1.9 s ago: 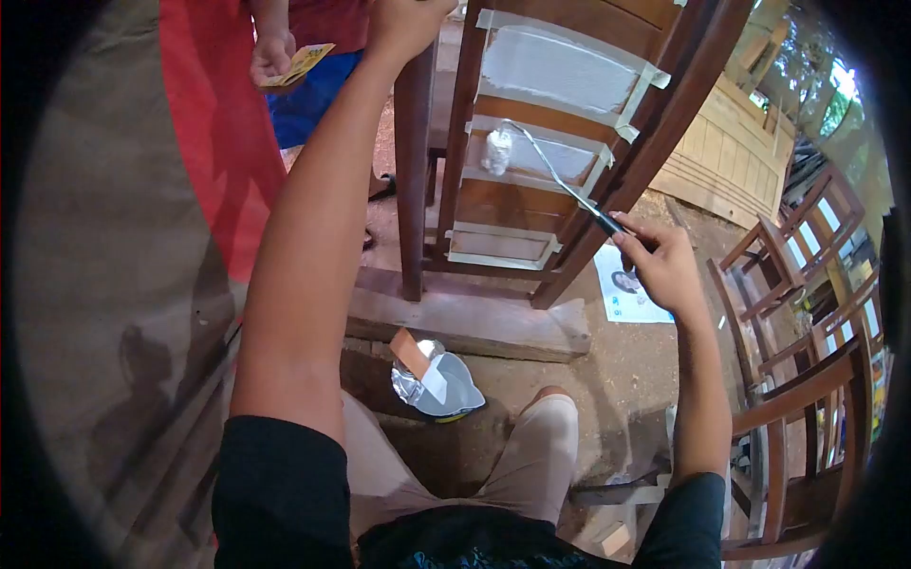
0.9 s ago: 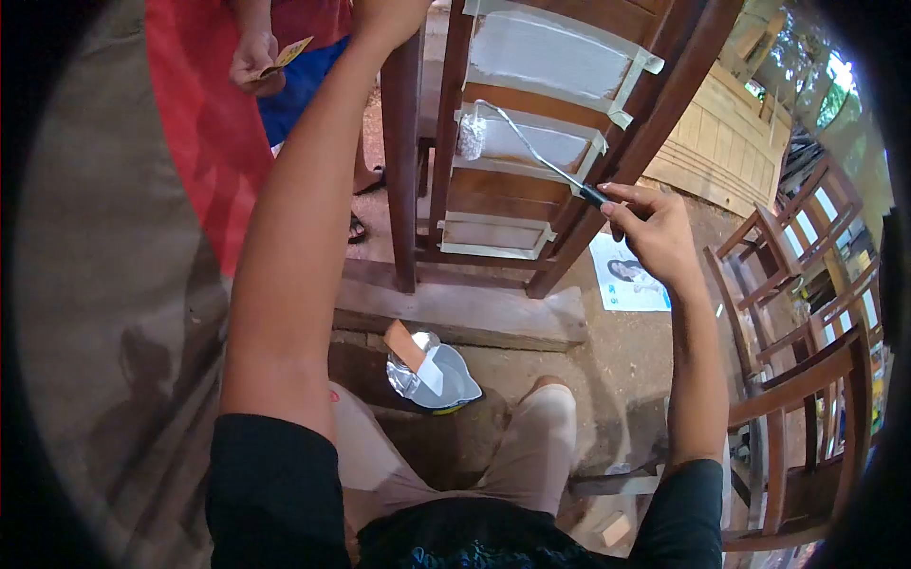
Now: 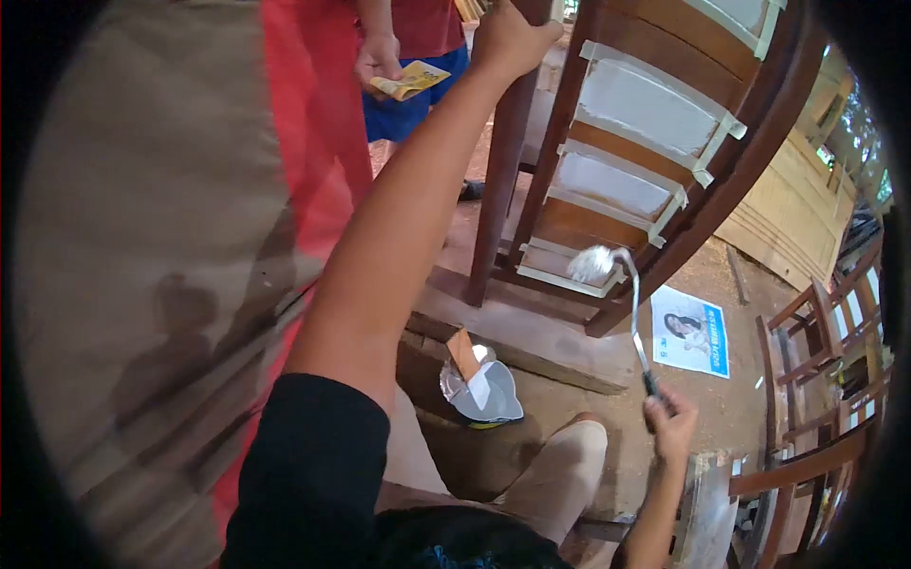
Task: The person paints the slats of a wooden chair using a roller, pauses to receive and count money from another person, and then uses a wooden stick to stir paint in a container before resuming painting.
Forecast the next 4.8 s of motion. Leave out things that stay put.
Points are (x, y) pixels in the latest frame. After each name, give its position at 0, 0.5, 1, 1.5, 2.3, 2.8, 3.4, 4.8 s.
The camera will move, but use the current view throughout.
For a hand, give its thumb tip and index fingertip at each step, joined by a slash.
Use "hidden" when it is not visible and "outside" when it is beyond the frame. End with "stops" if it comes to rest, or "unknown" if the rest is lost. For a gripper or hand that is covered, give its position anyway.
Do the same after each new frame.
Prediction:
small paint roller with black handle: (635, 313) (517, 411) (504, 425) (519, 450) (519, 450) (519, 450) (503, 455) (505, 447)
yellow banknotes: (410, 80) (461, 208) (505, 329) (528, 406) (525, 399) (520, 401) (434, 224) (413, 125)
left hand: (550, 25)/(499, 7) (412, 85)/(402, 73) (500, 329)/(500, 324) (529, 404)/(528, 399) (504, 374)/(521, 367) (516, 375)/(525, 376) (429, 221)/(428, 216) (404, 120)/(398, 133)
right hand: (648, 401)/(651, 388) (534, 467)/(540, 457) (511, 483)/(519, 461) (538, 414)/(543, 411) (557, 431)/(561, 428) (540, 408)/(531, 402) (512, 452)/(523, 441) (523, 475)/(533, 476)

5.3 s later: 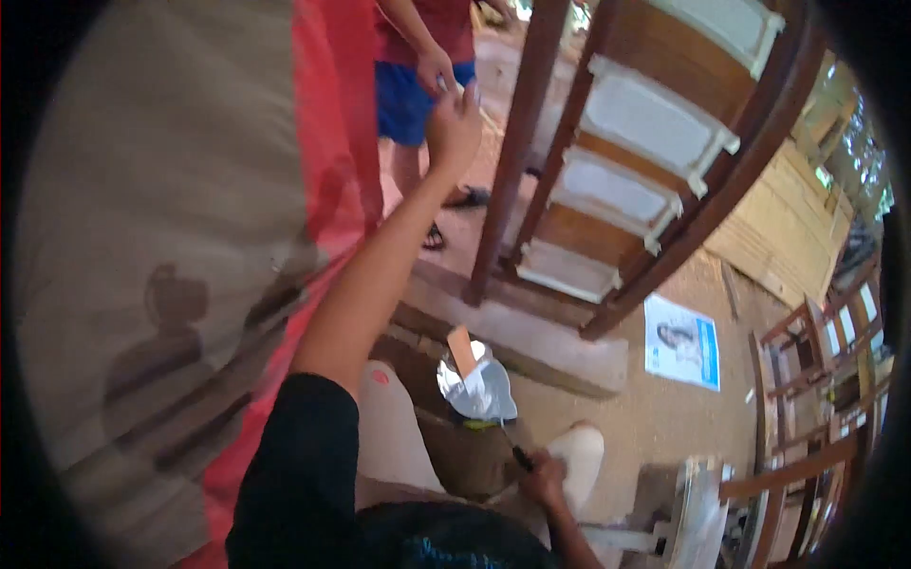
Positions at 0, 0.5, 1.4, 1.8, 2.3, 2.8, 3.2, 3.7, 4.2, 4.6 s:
small paint roller with black handle: (507, 434) (509, 415) (496, 392) (493, 390) (501, 392) (508, 392) (512, 392) (514, 396) (515, 398) (521, 402)
flat wooden stirring stick: (465, 360) (465, 360) (483, 349) (477, 355) (476, 363) (471, 370) (467, 371) stops
left hand: (473, 85)/(466, 105) (545, 209)/(516, 205) (480, 357)/(473, 351) (479, 357)/(468, 353) (479, 353)/(471, 351) (468, 357)/(457, 353) (461, 358)/(449, 354) (446, 356)/(439, 358) (451, 365)/(443, 366) (452, 367)/(442, 367)
right hand: (512, 464)/(522, 462) (532, 427)/(532, 420) (503, 394)/(507, 390) (508, 392)/(510, 396) (517, 396)/(518, 399) (522, 407)/(521, 405) (527, 410)/(523, 407) (525, 414)/(524, 411) (528, 414)/(525, 410) (537, 422)/(534, 417)

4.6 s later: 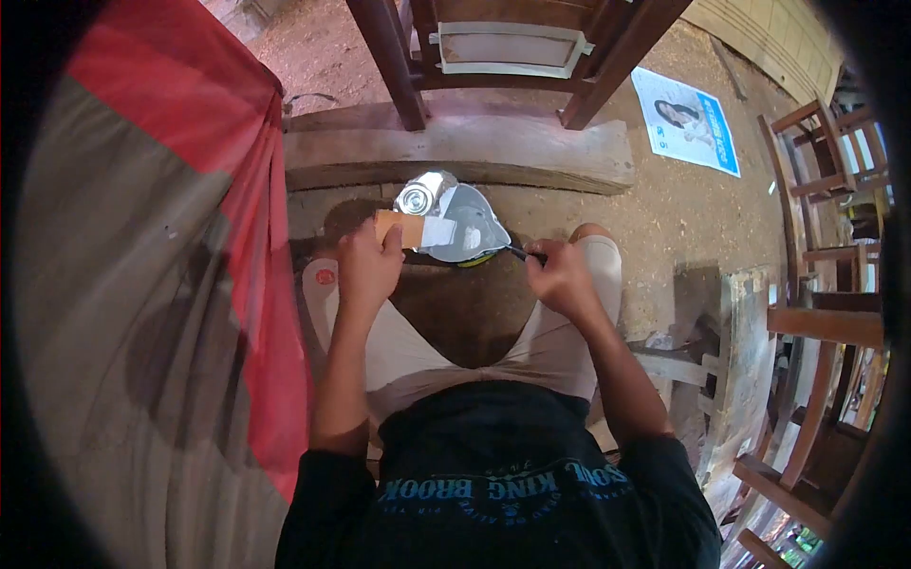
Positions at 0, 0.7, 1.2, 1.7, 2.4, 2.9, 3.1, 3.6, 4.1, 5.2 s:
small paint roller with black handle: (498, 242) (500, 236) (503, 240) (498, 244) (502, 252) (516, 257) (554, 241) (580, 219) (618, 93) outside
flat wooden stirring stick: (413, 230) (402, 243) (403, 251) (398, 252) (403, 249) (402, 243) (417, 241) (411, 237) stops
left hand: (394, 226)/(384, 230) (377, 242)/(369, 247) (371, 250)/(369, 253) (370, 254)/(366, 251) (379, 244)/(375, 245) (374, 237)/(371, 241) (392, 233)/(385, 239) (315, 164)/(327, 173) (316, 193)/(338, 200) (331, 191)/(347, 203)
right hand: (531, 258)/(527, 250) (525, 254)/(525, 243) (524, 261)/(524, 247) (523, 283)/(521, 269) (535, 305)/(529, 287) (565, 309)/(561, 293) (614, 308)/(606, 284) (606, 328)/(603, 290) (719, 182)/(722, 144) (713, 86)/(701, 43)

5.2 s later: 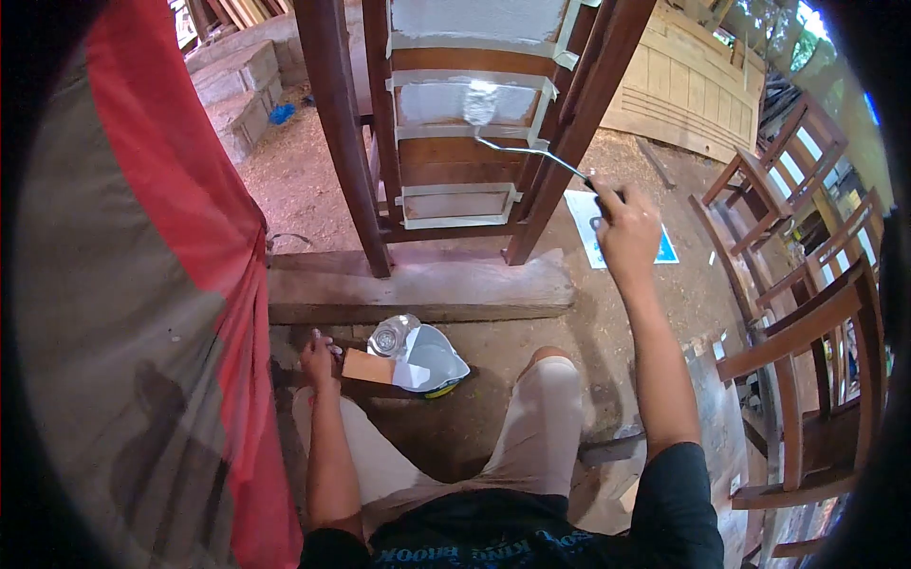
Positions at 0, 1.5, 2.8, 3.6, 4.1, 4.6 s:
small paint roller with black handle: (532, 151) (547, 160) (536, 156) (541, 164) (557, 168) (507, 162)
right hand: (608, 208)/(594, 177) (617, 216)/(608, 190) (609, 209)/(601, 185) (611, 218)/(604, 196) (623, 223)/(615, 199) (581, 211)/(571, 186)

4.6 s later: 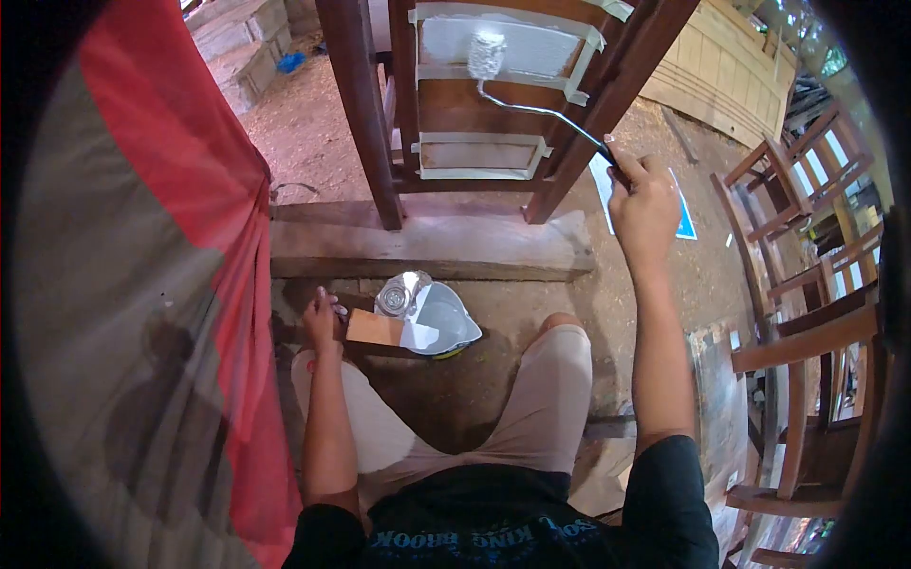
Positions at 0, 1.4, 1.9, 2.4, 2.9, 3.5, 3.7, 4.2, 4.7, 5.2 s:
small paint roller with black handle: (544, 112) (506, 111) (534, 114) (589, 135) (611, 122) (509, 92) (507, 91) (571, 172) (541, 225) (552, 212)
right hand: (623, 175)/(615, 146) (585, 169)/(578, 138) (612, 175)/(608, 145) (658, 203)/(658, 177) (669, 194)/(671, 171) (596, 155)/(588, 122) (599, 155)/(591, 123) (634, 232)/(637, 210) (591, 270)/(595, 252) (609, 250)/(608, 233)

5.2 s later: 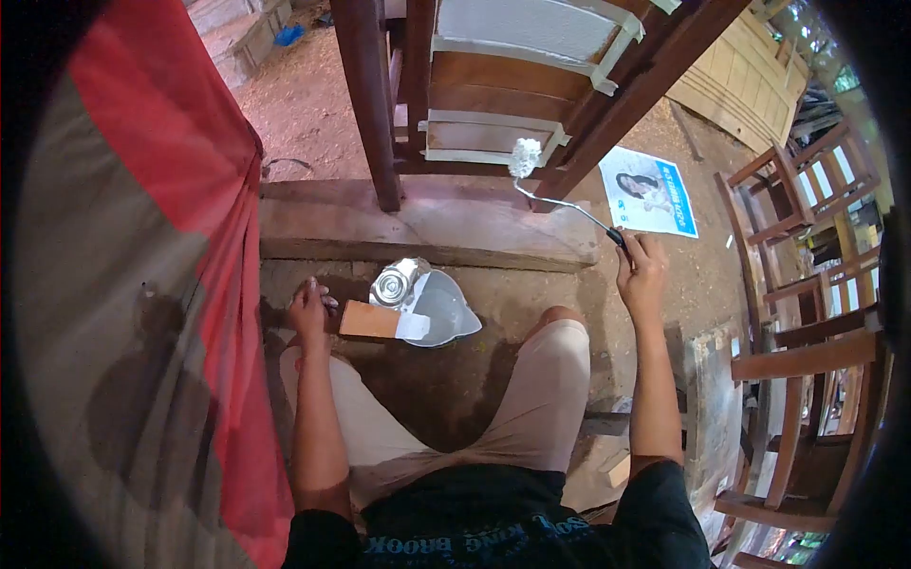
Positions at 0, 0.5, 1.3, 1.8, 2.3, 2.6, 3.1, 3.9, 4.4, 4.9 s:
small paint roller with black handle: (567, 205) (566, 181) (565, 160) (584, 165) (519, 160) (537, 161) (504, 160) (558, 169) (582, 177) (574, 177)
right hand: (624, 249)/(624, 232) (617, 247)/(619, 244) (617, 218)/(623, 210) (630, 225)/(635, 217) (574, 212)/(583, 207) (588, 216)/(595, 209) (558, 210)/(562, 202) (604, 224)/(609, 217) (621, 235)/(627, 228) (612, 235)/(619, 228)

